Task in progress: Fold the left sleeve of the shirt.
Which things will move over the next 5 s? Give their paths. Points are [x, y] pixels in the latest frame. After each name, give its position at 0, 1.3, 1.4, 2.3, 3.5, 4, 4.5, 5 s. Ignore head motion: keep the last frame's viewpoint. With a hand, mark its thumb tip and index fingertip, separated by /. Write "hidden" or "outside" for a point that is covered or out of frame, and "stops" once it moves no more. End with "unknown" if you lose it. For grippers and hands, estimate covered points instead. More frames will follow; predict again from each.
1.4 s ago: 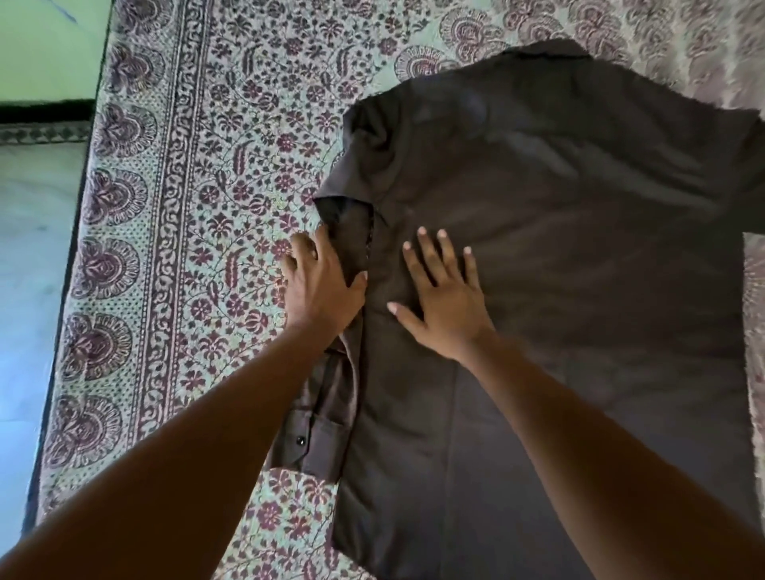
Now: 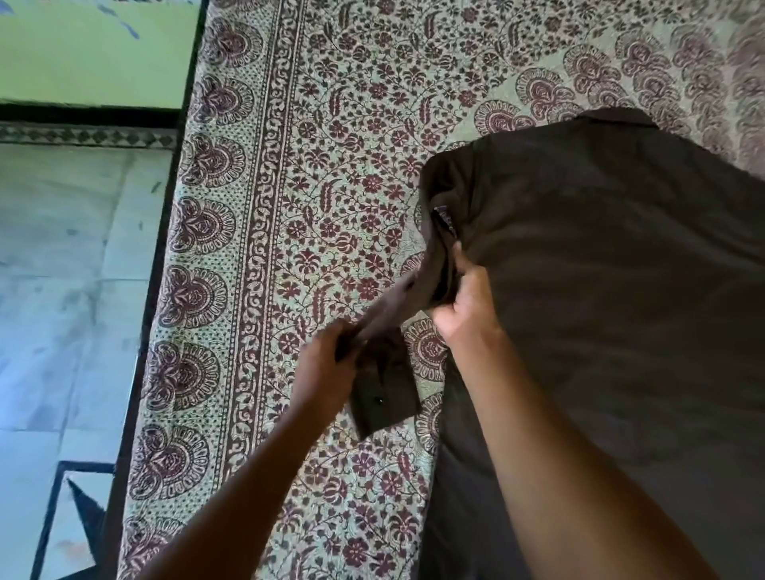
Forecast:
dark brown long-sleeved shirt: [616, 383] [498, 287] [495, 287] [608, 333] [622, 335] [612, 323] [520, 284] [438, 268]
left hand: [357, 345]/[364, 342] [147, 218]/[149, 205] [146, 240]/[151, 202] [363, 246]/[383, 199] [498, 178]/[490, 157] [329, 243]/[295, 208] [205, 267]/[160, 248] [163, 280]/[136, 280]
right hand: [456, 247]/[437, 248] [327, 265]/[339, 266] [328, 270]/[328, 277] [434, 240]/[455, 223] [479, 280]/[495, 257] [424, 207]/[470, 180] [340, 212]/[384, 181] [188, 239]/[202, 199]

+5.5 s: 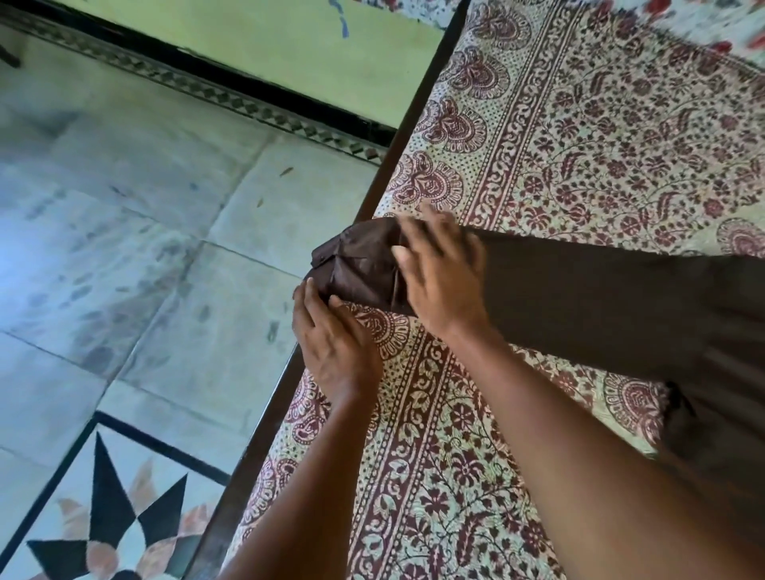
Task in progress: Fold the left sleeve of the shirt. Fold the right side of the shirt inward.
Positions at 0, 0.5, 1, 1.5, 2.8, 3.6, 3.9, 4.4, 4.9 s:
dark brown long-sleeved shirt: [723, 413] outside outside outside outside outside outside outside outside
left hand: [330, 298]/[311, 282] [334, 278]/[298, 283] [627, 372]/[666, 319] [612, 363]/[627, 317] outside outside outside outside/[757, 496] outside
right hand: [403, 247]/[406, 213] [433, 277]/[429, 253] [653, 305]/[612, 310] outside outside outside outside outside [751, 519]/[750, 450]

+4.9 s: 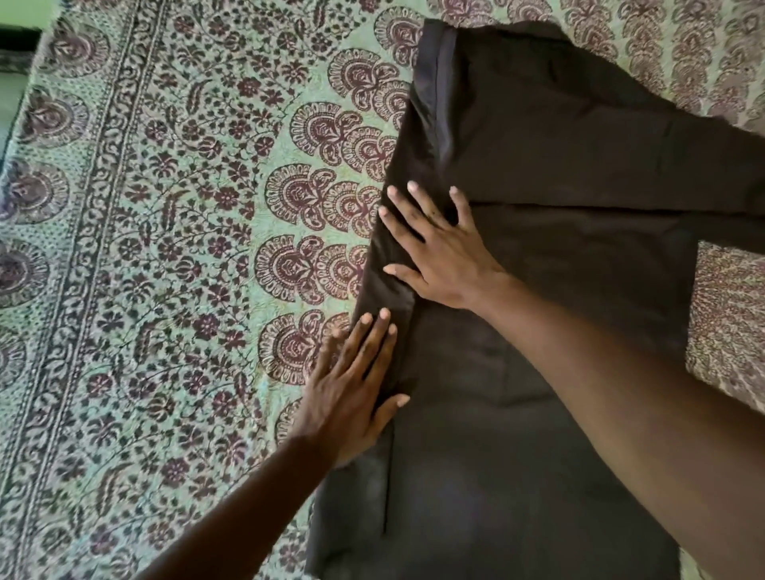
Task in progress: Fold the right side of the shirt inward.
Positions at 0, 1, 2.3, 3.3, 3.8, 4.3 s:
dark brown long-sleeved shirt: [526, 311] [508, 360] [509, 361] [516, 334] [511, 320] [526, 301]
left hand: [401, 388]/[384, 327] [333, 459]/[327, 426] [344, 516]/[319, 449] [361, 540]/[331, 484] [400, 417]/[376, 329] [419, 362]/[380, 298]
right hand: [391, 262]/[391, 206] [391, 351]/[410, 320] outside/[409, 555] [379, 479]/[343, 433] [403, 338]/[376, 286] [424, 288]/[396, 237]

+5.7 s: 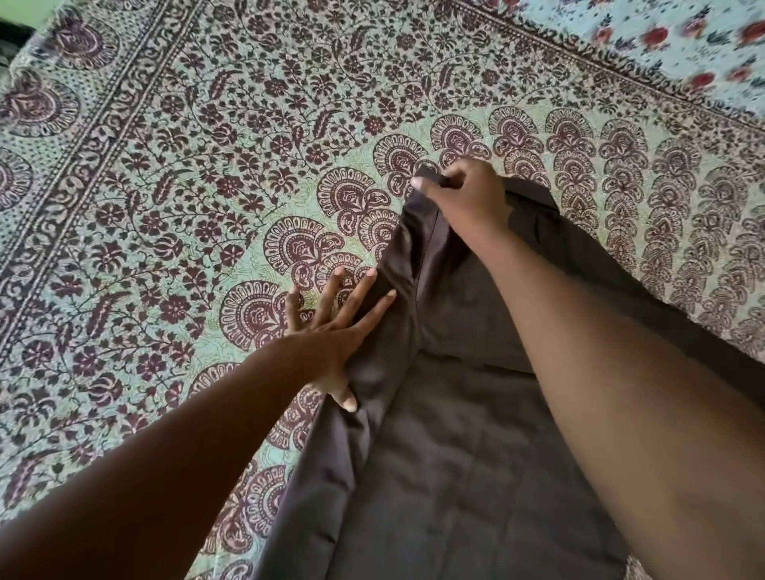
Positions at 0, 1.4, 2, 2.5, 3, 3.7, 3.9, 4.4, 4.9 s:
dark brown long-sleeved shirt: [490, 401] [485, 408] [483, 410] [480, 421] [492, 426] [491, 418] [486, 415] [484, 425] [510, 443]
left hand: [352, 413]/[386, 290] [351, 415]/[391, 292] [346, 421]/[392, 294] [347, 421]/[393, 295] [430, 343]/[445, 266] [455, 358]/[440, 270] [454, 359]/[441, 269] [451, 350]/[440, 267] [487, 333]/[478, 287]
right hand: [413, 181]/[442, 190] [499, 256]/[516, 265] [420, 273]/[420, 228] [413, 308]/[405, 258] [513, 326]/[532, 296] [654, 371]/[714, 393] unknown

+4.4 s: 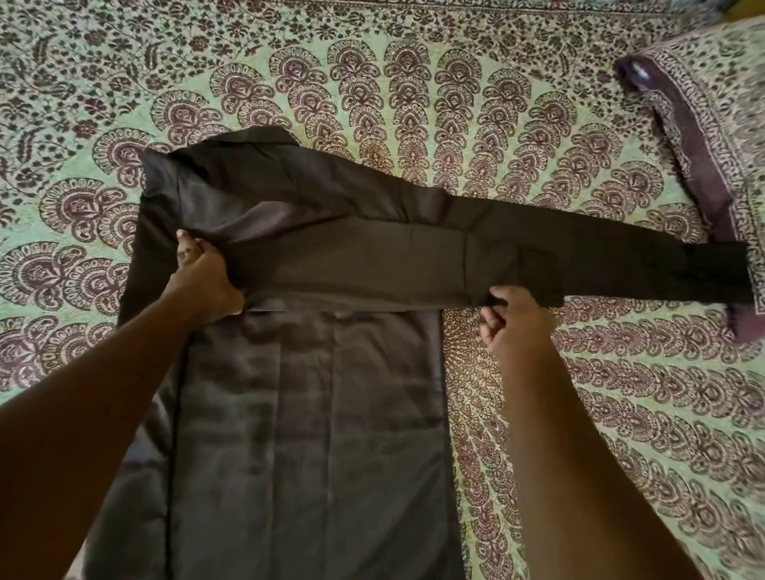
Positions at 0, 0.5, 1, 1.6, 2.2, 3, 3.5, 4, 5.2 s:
dark brown long-sleeved shirt: [287, 359] [293, 363] [272, 407] [225, 439] [248, 452] [270, 433] [268, 431] [289, 399] [295, 389]
left hand: [239, 306]/[195, 236] [266, 277]/[244, 240] [219, 272]/[243, 241] [58, 529]/[95, 414] outside/[93, 525] outside/[171, 544] [170, 488]/[151, 430] [182, 231]/[170, 205] [185, 195]/[189, 176]
right hand: [489, 290]/[496, 299] [485, 270]/[497, 273] [207, 382]/[182, 347] [158, 341]/[173, 331] [179, 516]/[241, 436] [238, 574]/[268, 550] [242, 483]/[275, 493] [261, 318]/[269, 310] [279, 324]/[277, 334]

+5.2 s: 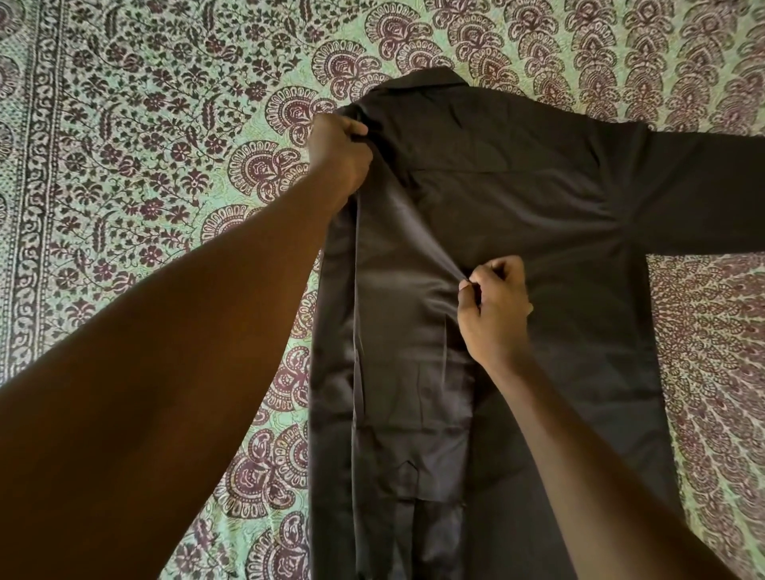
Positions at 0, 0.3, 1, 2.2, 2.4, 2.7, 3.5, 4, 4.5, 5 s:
dark brown long-sleeved shirt: [484, 353] [485, 354] [488, 354] [483, 349] [483, 352] [481, 351] [483, 388] [478, 394] [479, 398] [478, 424]
left hand: [359, 150]/[362, 130] [353, 158]/[362, 130] [320, 166]/[315, 127] [374, 268]/[366, 236] [382, 287]/[360, 209] [386, 219]/[333, 144] [380, 486]/[381, 367] [402, 537]/[364, 407] [396, 560]/[359, 428] outside/[369, 526]
right hand: [467, 284]/[469, 294] [465, 282]/[470, 291] [438, 269]/[447, 272] [398, 325]/[405, 291] [395, 348]/[406, 302] [403, 372]/[404, 320] [409, 413]/[394, 373] [404, 438]/[409, 377] [424, 551]/[413, 465] outside/[380, 508]

